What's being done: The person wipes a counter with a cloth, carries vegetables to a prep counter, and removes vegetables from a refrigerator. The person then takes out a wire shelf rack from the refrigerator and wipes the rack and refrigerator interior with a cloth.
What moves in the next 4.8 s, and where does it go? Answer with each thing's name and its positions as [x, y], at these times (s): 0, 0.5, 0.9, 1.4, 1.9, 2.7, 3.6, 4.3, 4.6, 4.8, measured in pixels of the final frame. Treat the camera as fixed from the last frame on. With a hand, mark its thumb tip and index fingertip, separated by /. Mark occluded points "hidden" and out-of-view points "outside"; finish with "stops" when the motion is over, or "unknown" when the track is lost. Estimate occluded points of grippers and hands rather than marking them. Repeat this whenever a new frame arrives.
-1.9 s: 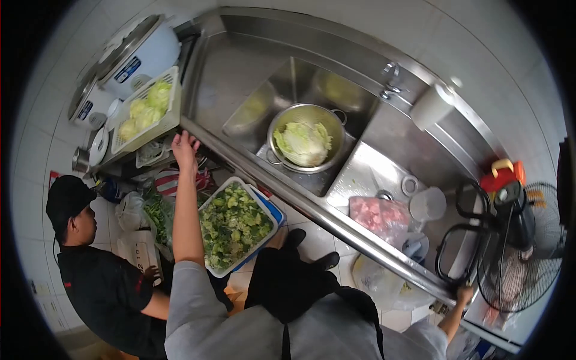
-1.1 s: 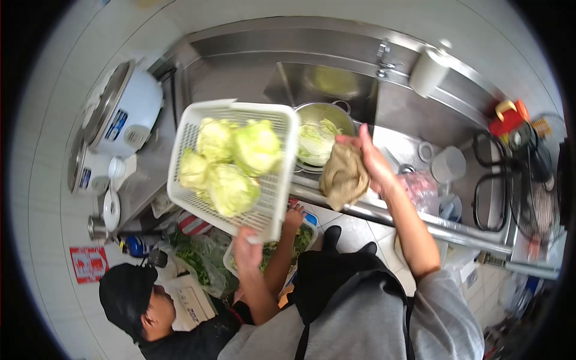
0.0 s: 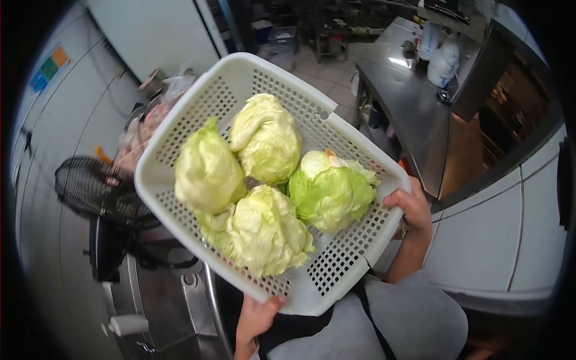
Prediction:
white basket of lettuce heads: [270, 184] [349, 60] [362, 29] [340, 24] [320, 21] stops
tan cloth: [351, 229] [399, 121] [402, 45] [290, 11] [238, 13] [219, 35] [241, 30] [263, 23] [268, 33] [262, 39]
glass refrigerator door: [220, 22] [220, 22] [220, 22] [220, 22] [220, 22] [197, 57] [226, 59] [262, 99] [256, 102] [256, 102]
left hand: [281, 300]/[268, 275] [332, 93]/[331, 87] [361, 49]/[362, 46] [291, 21]/[297, 19] [248, 45]/[247, 54] [252, 48]/[253, 55] [258, 35]/[254, 40] [285, 47]/[290, 52] [270, 32]/[270, 40] [262, 35]/[263, 43]
right hand: [389, 198]/[377, 183] [405, 99]/[404, 97] [406, 35]/[409, 37] [300, 10]/[293, 10] [236, 3]/[232, 4] [212, 28]/[209, 34] [242, 29]/[246, 31] [259, 22]/[261, 25] [267, 36]/[262, 39] [265, 41]/[264, 46]

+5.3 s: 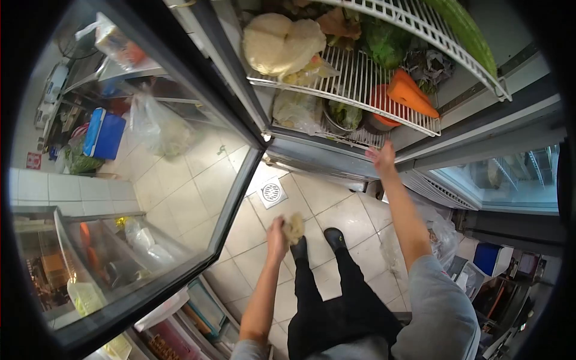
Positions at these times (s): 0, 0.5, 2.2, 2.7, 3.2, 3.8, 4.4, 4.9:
tan cloth: [293, 229] [346, 139] outside [292, 346] [334, 212] [319, 176] [339, 325] outside
plastic tub with orange lid: [383, 112] [381, 116] outside outside stops
steel pot with bagged greens: [343, 115] [342, 115] outside outside stops
small bag of pale green vegetables: [297, 110] [297, 110] [297, 110] [297, 110] [296, 107] [312, 138] [360, 290] outside
left hand: [280, 218]/[291, 222] [339, 123]/[348, 128] outside [265, 347]/[274, 341] [321, 197]/[320, 199] [316, 155]/[313, 153] [340, 306]/[330, 294] outside
right hand: [385, 138]/[382, 138] [394, 114]/[389, 114] outside [315, 262]/[314, 263] [284, 113]/[308, 91] [325, 156]/[328, 138] [353, 267]/[345, 277] outside

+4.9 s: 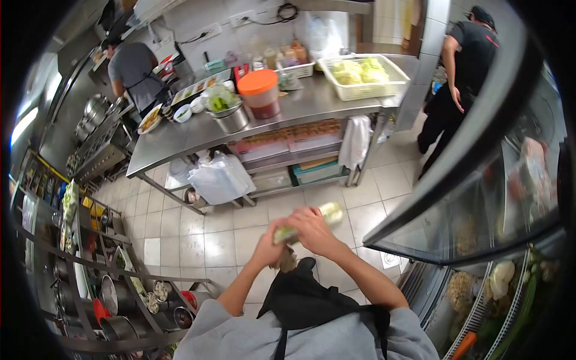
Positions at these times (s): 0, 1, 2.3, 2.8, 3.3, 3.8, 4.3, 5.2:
tan cloth: [286, 260] [281, 197] [447, 299] [407, 305] [362, 292] [295, 265] [307, 135] [387, 289]
glass refrigerator door: [486, 180] [467, 189] [409, 178] stops
small bag of pale green vegetables: [308, 224] [201, 124] stops
bag of dark green vegetables: hidden hidden [469, 314] [433, 308] [387, 304] [297, 222] [305, 100] hidden
left hand: [295, 242]/[289, 224] [283, 181]/[285, 177] [461, 301]/[459, 299] [424, 294]/[421, 298] [381, 282]/[380, 286] [267, 239]/[281, 231] [280, 116]/[301, 116] [395, 279]/[394, 278]
right hand: [301, 243]/[288, 231] [394, 215]/[420, 210] [476, 321]/[477, 322] [433, 316]/[433, 320] [401, 323]/[395, 314] [392, 286]/[403, 274] [374, 224]/[381, 219] [470, 287]/[478, 290]

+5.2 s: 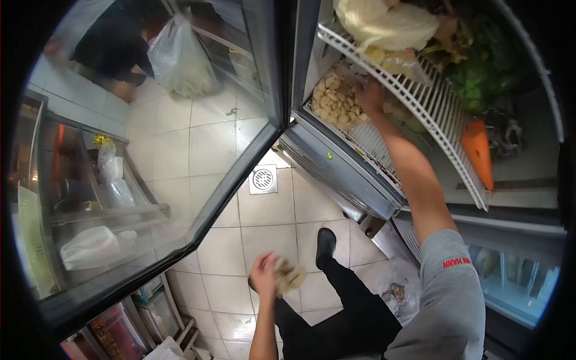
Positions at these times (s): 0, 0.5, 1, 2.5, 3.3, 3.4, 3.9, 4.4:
tan cloth: [288, 275] [318, 120] [339, 122] outside hidden hidden hidden outside
bag of peeled garlic: [337, 99] [345, 95] [347, 99] outside outside hidden outside outside
small white wrapped bundle: hidden [373, 72] [411, 116] outside hidden hidden hidden hidden
left hand: [273, 257]/[272, 254] [354, 106]/[347, 90] [364, 93]/[360, 97] outside unknown
right hand: [353, 81]/[366, 66] [368, 82]/[379, 72] [401, 122]/[417, 119] outside unknown

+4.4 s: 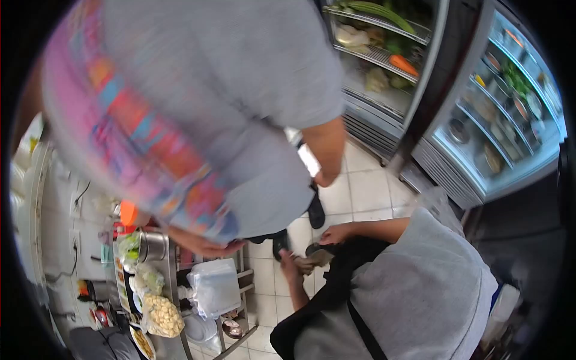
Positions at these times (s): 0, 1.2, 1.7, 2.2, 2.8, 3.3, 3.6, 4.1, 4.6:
tan cloth: [308, 262] [365, 200] [352, 149] [309, 194] [252, 250] [369, 117] [384, 96] [382, 98] [378, 99]
bag of long pale stalks: [376, 80] [371, 87] [349, 132] [205, 279] hidden hidden hidden hidden hidden
left hand: [283, 254]/[291, 252] [356, 192]/[358, 196] [350, 136]/[347, 148] [207, 287]/[210, 285] [232, 241]/[237, 239] [360, 109]/[365, 115] [368, 95]/[367, 94] [367, 69]/[367, 69] [368, 61]/[368, 62]
right hand: [321, 245]/[322, 246] [368, 80]/[379, 81] [355, 131]/[353, 129] [246, 229]/[233, 222] [322, 163]/[325, 162] [369, 104]/[369, 112] [385, 88]/[387, 89] [371, 100]/[375, 99] [372, 99]/[375, 100]

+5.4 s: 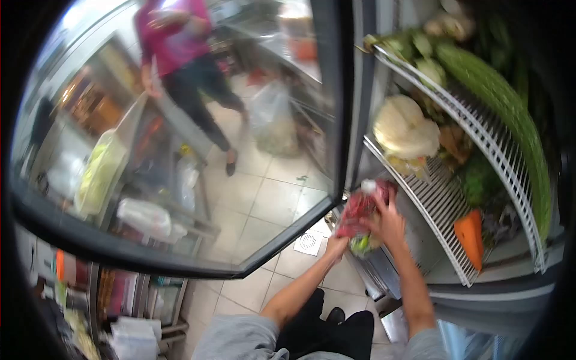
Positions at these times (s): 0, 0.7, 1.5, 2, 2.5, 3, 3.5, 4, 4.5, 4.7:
tan cloth: [298, 316] [147, 358] hidden hidden hidden outside outside [289, 347] [343, 282] [369, 269]
bagged red and green chilies: [364, 216] [134, 352] hidden hidden hidden hidden hidden hidden hidden hidden
left hand: [351, 233]/[350, 231] [168, 358]/[172, 356] unknown
right hand: [362, 221]/[375, 193] [138, 355]/[121, 332] unknown

